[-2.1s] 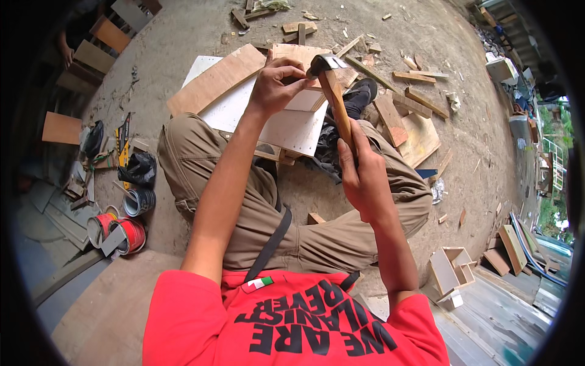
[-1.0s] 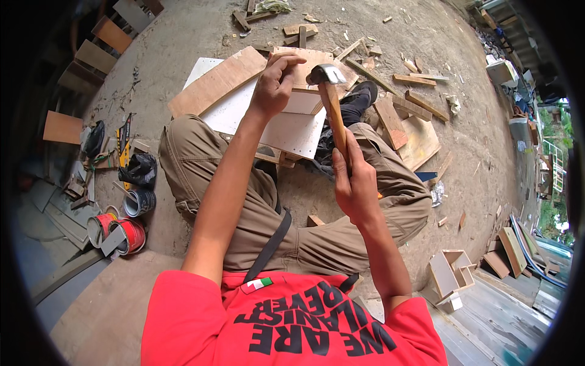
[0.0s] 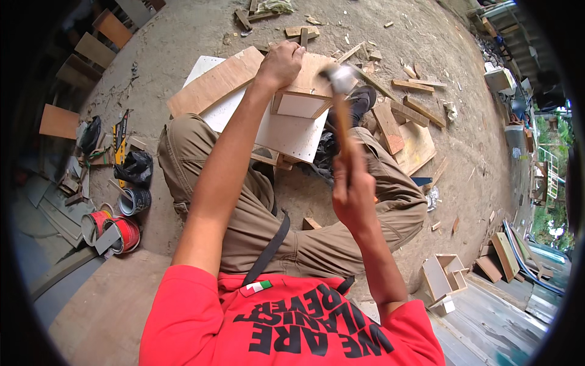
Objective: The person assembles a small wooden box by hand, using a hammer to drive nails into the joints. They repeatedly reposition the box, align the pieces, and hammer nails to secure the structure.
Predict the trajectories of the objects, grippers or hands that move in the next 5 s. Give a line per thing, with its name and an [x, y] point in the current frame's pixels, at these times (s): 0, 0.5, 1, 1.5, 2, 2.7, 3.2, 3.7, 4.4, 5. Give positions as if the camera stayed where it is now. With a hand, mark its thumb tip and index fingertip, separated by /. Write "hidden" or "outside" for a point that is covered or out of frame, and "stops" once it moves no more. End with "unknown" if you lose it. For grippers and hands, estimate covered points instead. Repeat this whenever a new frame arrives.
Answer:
claw hammer with wooden handle: [342, 119] [442, 116] [346, 131] [353, 148] [361, 138] [372, 141] [356, 145] [344, 149] [327, 185] [317, 189]
small plywood box with white panels: [303, 84] [304, 85] [304, 85] [297, 113] [319, 114] [295, 98] [297, 93] [279, 84] [289, 81] [279, 82]
left hand: [302, 49]/[297, 52] [294, 48]/[297, 50] [294, 52]/[280, 54] [263, 88]/[260, 90] [294, 131]/[295, 101] [264, 107]/[274, 101] [284, 109]/[303, 105] [263, 114]/[279, 121] [283, 100]/[279, 92] [252, 100]/[255, 95]
right hand: [337, 163]/[351, 137] [397, 166]/[409, 132] [332, 169]/[341, 158] [345, 140]/[337, 142] [331, 141]/[337, 147] [351, 144]/[349, 144] [335, 149]/[336, 153] [336, 156]/[334, 168] [327, 176]/[338, 178] [317, 150]/[320, 148]

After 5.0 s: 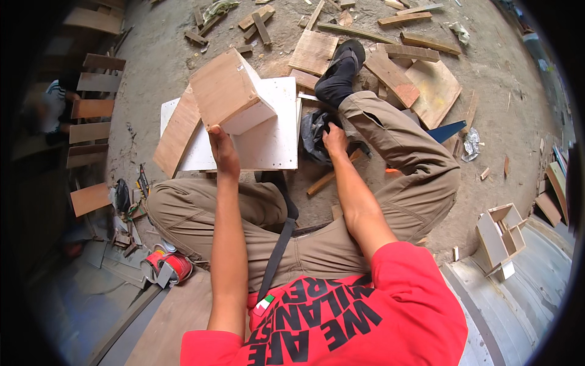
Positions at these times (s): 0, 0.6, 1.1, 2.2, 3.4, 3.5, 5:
small plywood box with white panels: [232, 93] [232, 93] [233, 93] [232, 93] [236, 117] [239, 117] [251, 135]
small nail: hidden hidden hidden hidden [340, 125] [340, 125] [320, 86]
left hand: [211, 129]/[221, 114] [208, 128]/[215, 105] [212, 128]/[216, 105] [210, 128]/[217, 107] [186, 135]/[209, 114] [191, 136]/[214, 115] [233, 136]/[242, 114]
right hand: [326, 130]/[329, 125] [328, 129]/[332, 128] [323, 131]/[330, 121] [325, 132]/[328, 126] [337, 125]/[340, 124] [338, 125]/[341, 123] [325, 83]/[320, 89]

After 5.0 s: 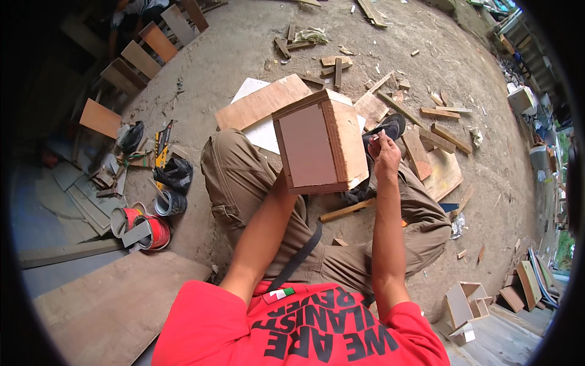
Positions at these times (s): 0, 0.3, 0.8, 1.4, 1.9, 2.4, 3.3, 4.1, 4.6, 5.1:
small plywood box with white panels: [320, 142] [324, 144] [338, 121] stops
small nail: [377, 134] [360, 126] [356, 73] [353, 82] [339, 119] [337, 120] stops
left hand: [309, 134]/[319, 124] [308, 133]/[316, 117] [295, 124]/[307, 126] [295, 104]/[297, 102] [324, 137]/[331, 119] [327, 139]/[333, 119] [324, 138]/[335, 117] [334, 130]/[335, 123] [330, 125]/[333, 122] [329, 125]/[332, 122]
right hand: [381, 133]/[375, 136] [367, 113]/[360, 120] [354, 76]/[358, 78] [349, 81]/[353, 83] [343, 124]/[344, 118] [341, 128]/[342, 121] [342, 129]/[341, 122] [343, 129]/[339, 121] [342, 139]/[339, 131] [339, 137]/[341, 129]

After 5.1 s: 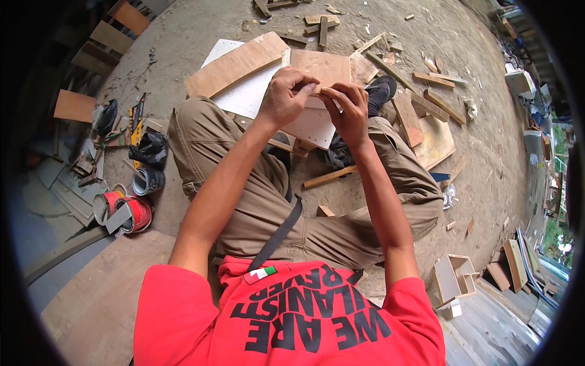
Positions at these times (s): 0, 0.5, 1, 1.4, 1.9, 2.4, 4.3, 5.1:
claw hammer with wooden handle: [334, 174] [334, 174] [334, 174] [334, 174] [334, 174] [330, 176] [352, 129] [355, 134]
left hand: [311, 85]/[315, 82] [312, 85]/[315, 82] [313, 86]/[315, 82] [316, 88]/[316, 82] [323, 90]/[321, 84] [319, 91]/[316, 87] stops
right hand: [323, 99]/[325, 91] [331, 89]/[334, 83] [330, 88]/[331, 81] [329, 86]/[328, 80] [330, 89]/[329, 79] [327, 167]/[327, 176] [363, 171]/[351, 158] [356, 183]/[351, 162]

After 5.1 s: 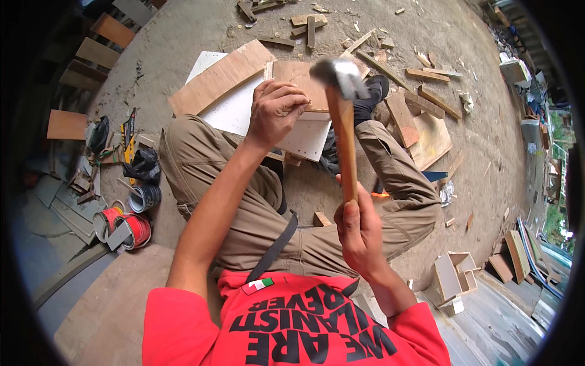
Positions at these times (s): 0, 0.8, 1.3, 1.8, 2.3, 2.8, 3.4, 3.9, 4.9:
claw hammer with wooden handle: [346, 142] [349, 135] [333, 141] [331, 141] [357, 132] [363, 140] [341, 144] [338, 158] [430, 138]
left hand: [306, 106]/[304, 101] [307, 111]/[303, 101] [304, 113]/[299, 78] [289, 65]/[289, 51] [305, 55]/[286, 70] stops
right hand: [345, 202]/[341, 178] [350, 193]/[344, 174] [348, 195]/[344, 176] [345, 194]/[340, 178] [359, 195]/[350, 178] [356, 206]/[346, 193] [343, 199]/[338, 194] [345, 206]/[340, 208] [388, 233]/[367, 208]

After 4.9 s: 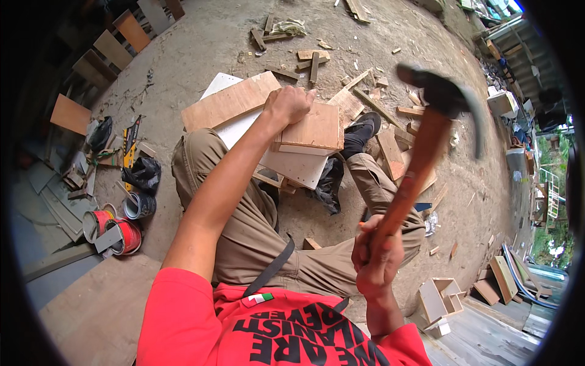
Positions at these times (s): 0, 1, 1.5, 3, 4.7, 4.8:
claw hammer with wooden handle: [418, 169] [331, 196] [470, 221] [421, 182] [347, 196] [344, 200]
small plywood box with white panels: [308, 127] [308, 128] [309, 128] [310, 130] [318, 124] [320, 125]
left hand: [316, 91]/[297, 105] [316, 92]/[298, 104] [314, 91]/[298, 103] [316, 93]/[298, 104] [286, 103]/[300, 109] [286, 105]/[301, 111]
right hand: [384, 243]/[363, 225] [333, 237]/[327, 242] [400, 264]/[373, 231] [360, 234]/[348, 229] [345, 187]/[363, 185] [347, 183]/[360, 180]

